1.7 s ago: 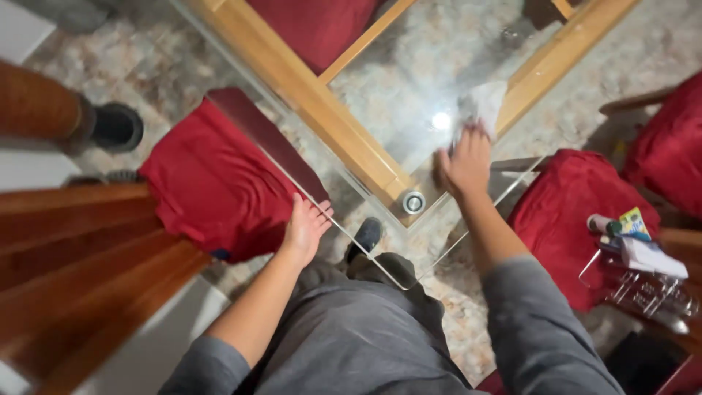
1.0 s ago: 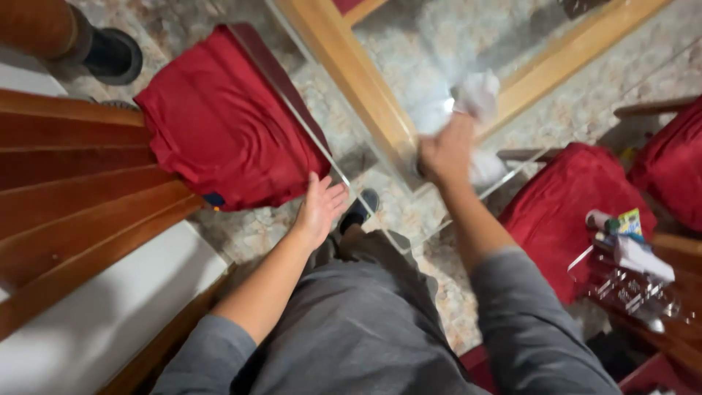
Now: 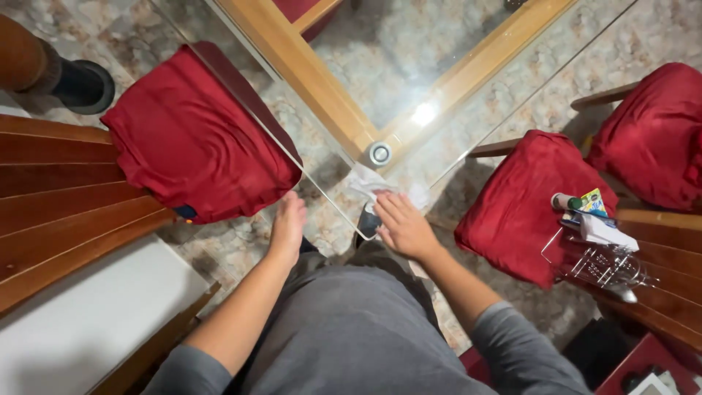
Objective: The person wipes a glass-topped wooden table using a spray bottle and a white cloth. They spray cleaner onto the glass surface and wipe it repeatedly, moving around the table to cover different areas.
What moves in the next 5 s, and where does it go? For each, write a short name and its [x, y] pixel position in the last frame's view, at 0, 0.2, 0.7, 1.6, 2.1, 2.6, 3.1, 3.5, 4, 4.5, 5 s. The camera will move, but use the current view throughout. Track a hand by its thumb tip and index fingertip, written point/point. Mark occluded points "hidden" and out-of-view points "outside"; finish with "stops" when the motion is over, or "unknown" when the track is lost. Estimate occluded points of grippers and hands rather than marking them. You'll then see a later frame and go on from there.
white cloth: [375, 187] [371, 196] [372, 191] [335, 219] [341, 182] [454, 74] [495, 89] [363, 167] [333, 122] [453, 52] outside
left hand: [290, 192]/[291, 191] [338, 219]/[335, 196] [363, 221]/[370, 185] [282, 209]/[300, 212] [277, 218]/[303, 218] [256, 232]/[280, 230] [259, 230]/[253, 230] [289, 156]/[294, 145] [264, 158]/[276, 156] [268, 159]/[277, 154] [261, 157]/[270, 151]
right hand: [375, 231]/[374, 204] [397, 221]/[393, 201] [398, 200]/[402, 197] [331, 253]/[327, 223] [341, 221]/[341, 193] [427, 98]/[436, 74] [471, 119]/[484, 86] [367, 210]/[358, 176] [339, 171]/[325, 132] [435, 94]/[444, 55] outside

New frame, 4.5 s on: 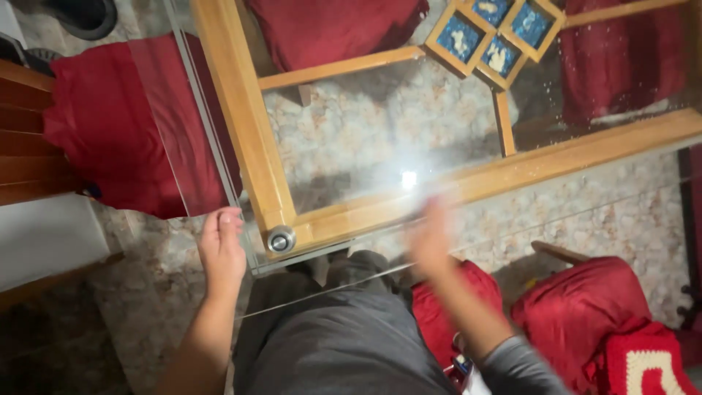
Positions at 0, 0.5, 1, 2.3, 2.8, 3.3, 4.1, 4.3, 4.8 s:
white cloth: [441, 203] [511, 127] [410, 97] [466, 75] [317, 170] [340, 184] [400, 191] [534, 155] [514, 150]
left hand: [225, 214]/[238, 211] [219, 209]/[232, 205] [214, 200]/[225, 196] [272, 166]/[282, 162] [281, 173]/[292, 171] [286, 186]/[294, 185] [298, 177]/[304, 178] [307, 180]/[311, 180] [337, 163]/[342, 163]
right hand: [409, 229]/[433, 198] [476, 131]/[502, 122] [388, 119]/[403, 96] [436, 99]/[454, 82] [316, 200]/[322, 164] [335, 219]/[344, 182] [388, 225]/[403, 189] [489, 172]/[517, 156] [485, 173]/[496, 149]

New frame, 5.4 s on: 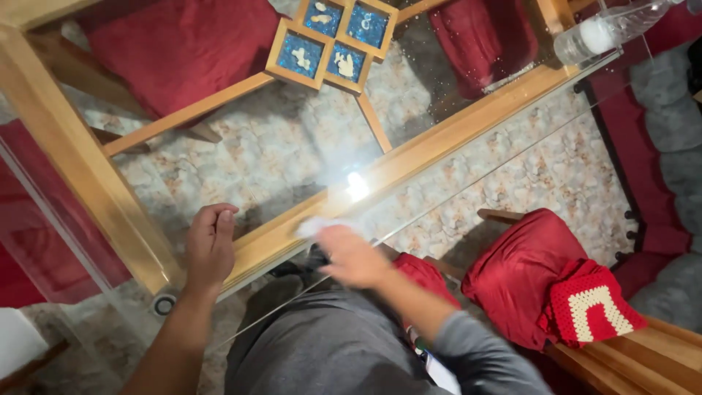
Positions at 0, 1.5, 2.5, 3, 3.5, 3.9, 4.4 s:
white cloth: [324, 228] [294, 157] [293, 161] [351, 95] [355, 115] [231, 191] [233, 242]
left hand: [227, 211]/[238, 210] [184, 202]/[196, 200] [138, 164]/[155, 163] [121, 188]/[135, 185] [144, 199]/[156, 194] [154, 209]/[167, 205] [160, 206]/[173, 206]
right hand: [328, 266]/[327, 229] [293, 195]/[292, 179] [293, 187]/[294, 152] [331, 131]/[335, 104] [336, 150]/[347, 119] [248, 227]/[239, 199] [232, 284]/[224, 248]

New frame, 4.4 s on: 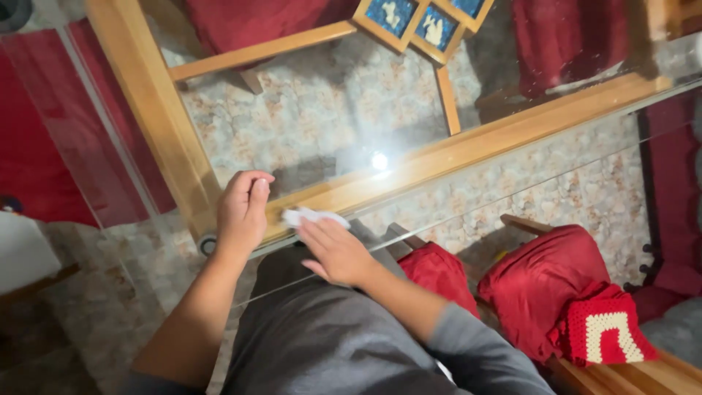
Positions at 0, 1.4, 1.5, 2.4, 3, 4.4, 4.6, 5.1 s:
white cloth: [311, 219] [154, 70] outside outside outside outside [199, 57] [348, 60]
left hand: [262, 180]/[271, 180] [82, 173]/[107, 164] [61, 178]/[88, 167] [69, 171]/[92, 168] [55, 177]/[73, 172] [101, 190]/[114, 178] [114, 188]/[127, 176] [142, 197]/[151, 187]
right hand: [308, 264]/[302, 225] [168, 124]/[151, 75] [195, 42]/outside [310, 15]/outside outside [380, 6]/outside [213, 102]/[206, 56] [313, 92]/[318, 70]

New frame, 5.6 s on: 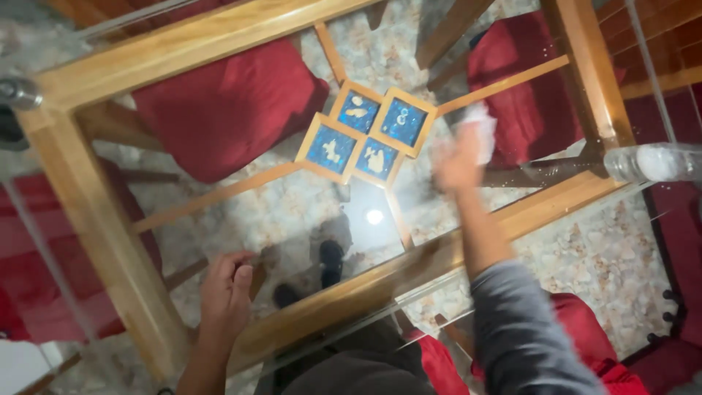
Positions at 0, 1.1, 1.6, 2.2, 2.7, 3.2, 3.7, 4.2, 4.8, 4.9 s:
white cloth: [477, 129] [411, 188] [324, 275] [342, 315] [405, 310] [522, 254] [503, 257] [455, 283] [558, 226] [557, 238]
left hand: [248, 269]/[254, 256] [280, 318]/[286, 308] [291, 347]/[295, 331] [297, 344]/[301, 329] [319, 350]/[323, 337] [320, 362]/[323, 344] [329, 357]/[334, 342] [416, 321]/[420, 309] [506, 301]/[502, 286] [515, 294]/[510, 280]
right hand: [434, 150]/[453, 126] [393, 222]/[401, 198] [314, 319]/[310, 280] [332, 367]/[336, 314] [390, 338]/[400, 298] [473, 269]/[500, 242] [467, 279]/[484, 250] [442, 319]/[452, 277] [516, 248]/[537, 227] [516, 249]/[546, 223]

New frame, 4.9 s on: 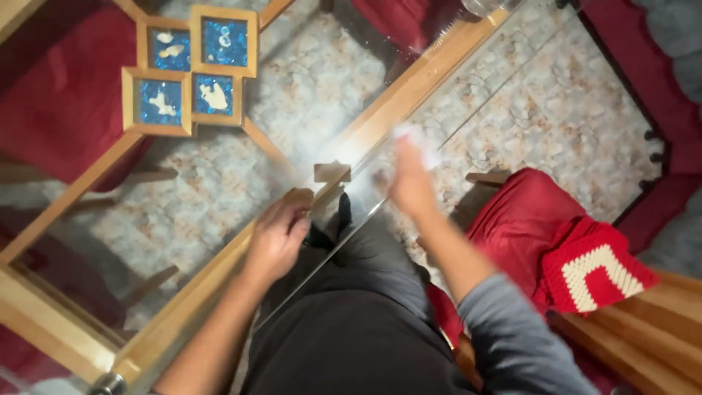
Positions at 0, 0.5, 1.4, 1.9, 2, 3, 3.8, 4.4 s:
white cloth: [414, 144] [370, 173] [373, 159] [397, 143] [399, 125] [398, 126] [385, 149] [388, 140]
left hand: [311, 213]/[311, 201] [352, 188]/[353, 170] [366, 174]/[369, 143] [370, 175]/[364, 148] [370, 174]/[364, 147] [382, 204]/[382, 182] [375, 186]/[371, 162] [373, 187]/[369, 164]
right hand: [376, 170]/[399, 133] [357, 203]/[356, 170] [383, 162]/[383, 173] [401, 155]/[397, 139] [404, 141]/[402, 125] [404, 129]/[405, 127] [397, 142]/[396, 143] [399, 138]/[396, 141]

